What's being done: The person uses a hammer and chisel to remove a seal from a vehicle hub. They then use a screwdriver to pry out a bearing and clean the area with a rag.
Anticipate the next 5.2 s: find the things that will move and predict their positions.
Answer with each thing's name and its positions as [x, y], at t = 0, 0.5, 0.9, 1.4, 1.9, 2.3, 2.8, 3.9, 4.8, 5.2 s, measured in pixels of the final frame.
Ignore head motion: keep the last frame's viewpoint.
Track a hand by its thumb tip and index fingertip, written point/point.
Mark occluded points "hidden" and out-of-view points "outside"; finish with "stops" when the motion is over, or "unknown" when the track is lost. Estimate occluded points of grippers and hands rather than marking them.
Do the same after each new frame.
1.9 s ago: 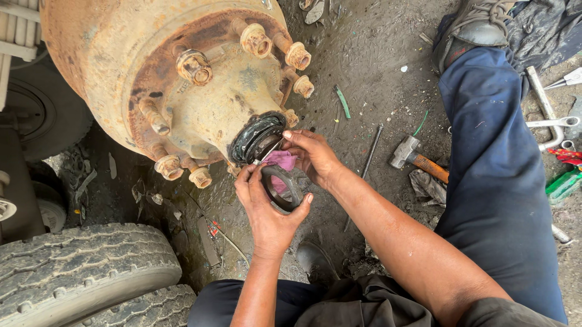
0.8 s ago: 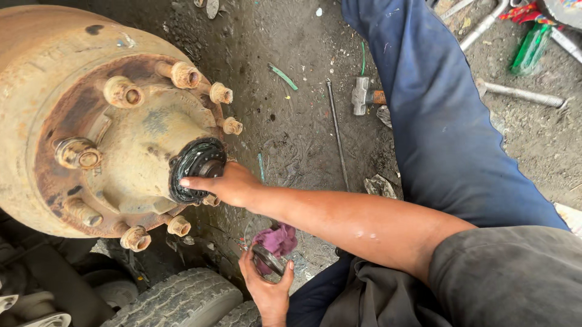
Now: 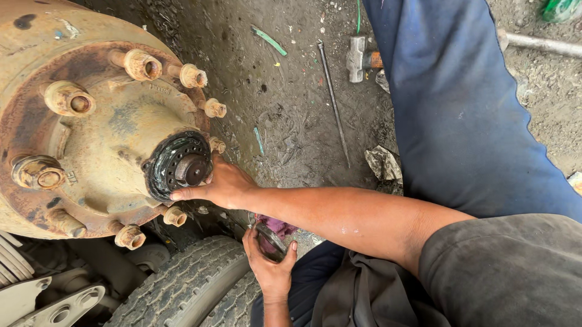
dark steel axle nut: [271, 242] [232, 248] [235, 283] [308, 313] [315, 317] [316, 315] [315, 322] [320, 307] [229, 285] [253, 257]
purple rag: [276, 229] [234, 230] [222, 268] [306, 317] [312, 315] [312, 312] [312, 319] [318, 306] [247, 319] [271, 290]
thin metal lock washer: hidden [232, 207] [257, 198] [257, 154] [253, 148] [247, 145] [235, 159] [239, 153] [166, 234] [166, 234]
left hand: [296, 243]/[257, 227] [262, 253]/[212, 232] [264, 297]/[205, 265] outside/[287, 285] outside/[299, 295] outside/[301, 295] outside/[299, 296] outside/[302, 279] [220, 285]/[245, 237] [241, 255]/[279, 231]
right hand: [177, 200]/[208, 159] [235, 186]/[238, 185] [264, 189]/[263, 187] [267, 152]/[265, 154] [262, 143]/[262, 145] [256, 142]/[256, 142] [228, 152]/[249, 154] [236, 156]/[249, 149] [250, 326]/[195, 283] [258, 297]/[229, 242]

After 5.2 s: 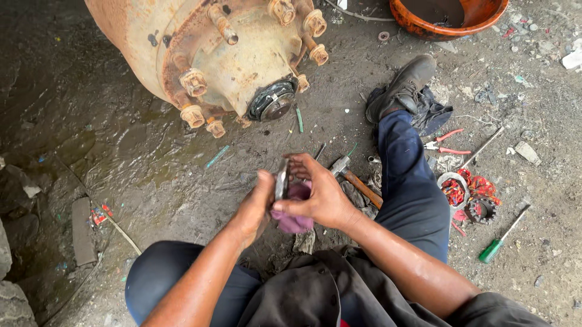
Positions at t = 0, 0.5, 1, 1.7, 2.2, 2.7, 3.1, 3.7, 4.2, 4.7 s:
dark steel axle nut: [282, 182] [294, 119] [298, 115] [303, 116] [302, 112] stops
purple rag: [295, 209] [262, 247] [264, 261] [258, 256] [256, 256] [255, 258] stops
left hand: [269, 174]/[294, 185] [305, 238]/[283, 227] [304, 245]/[282, 234] [304, 244]/[282, 233] [304, 243]/[282, 234] [302, 245]/[280, 232] [298, 247]/[276, 237] stops
right hand: [279, 208]/[289, 157] [272, 130]/[309, 107] [279, 128]/[313, 105] [309, 102]/[305, 116] [284, 123]/[316, 106] [285, 131]/[310, 101] [281, 129]/[312, 103] [288, 116]/[316, 107] [280, 126]/[313, 100] [281, 125]/[313, 98]

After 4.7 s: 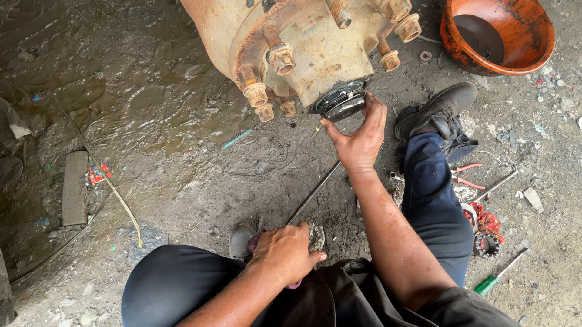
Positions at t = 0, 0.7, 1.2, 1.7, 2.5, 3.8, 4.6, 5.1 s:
dark steel axle nut: [346, 108] [345, 110] [346, 110] [350, 111] [340, 113] [342, 110] [332, 111] [335, 111]
purple rag: [271, 259] [272, 259] [272, 262] [272, 263] [271, 260] [271, 257] [266, 249] [260, 248]
right hand: [324, 119]/[367, 98] [332, 114]/[358, 110] [343, 109]/[355, 112] [338, 112]/[377, 99] [333, 108]/[357, 109] [345, 106]/[369, 99] [377, 100]/[336, 115] [360, 104]/[351, 112]

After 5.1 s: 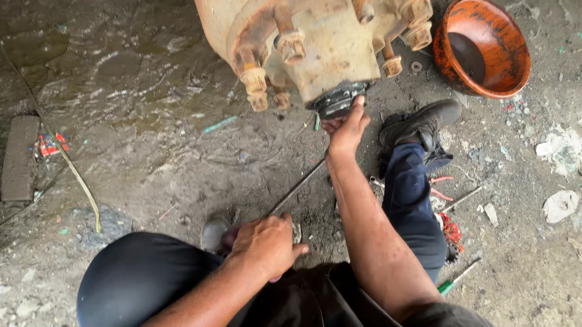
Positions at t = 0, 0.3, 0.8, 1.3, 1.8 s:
dark steel axle nut: [341, 107] [342, 111] [347, 109] [353, 102] [340, 122]
purple rag: [242, 244] [244, 247] [251, 251] [242, 241] [301, 236]
left hand: [308, 250]/[282, 231] [310, 251]/[283, 229] [308, 249]/[283, 229] [311, 249]/[285, 226] [316, 212]/[304, 202]
right hand: [362, 102]/[349, 108] [371, 101]/[325, 106] [354, 103]/[361, 103] [364, 96]/[366, 101] [317, 172]/[297, 178]

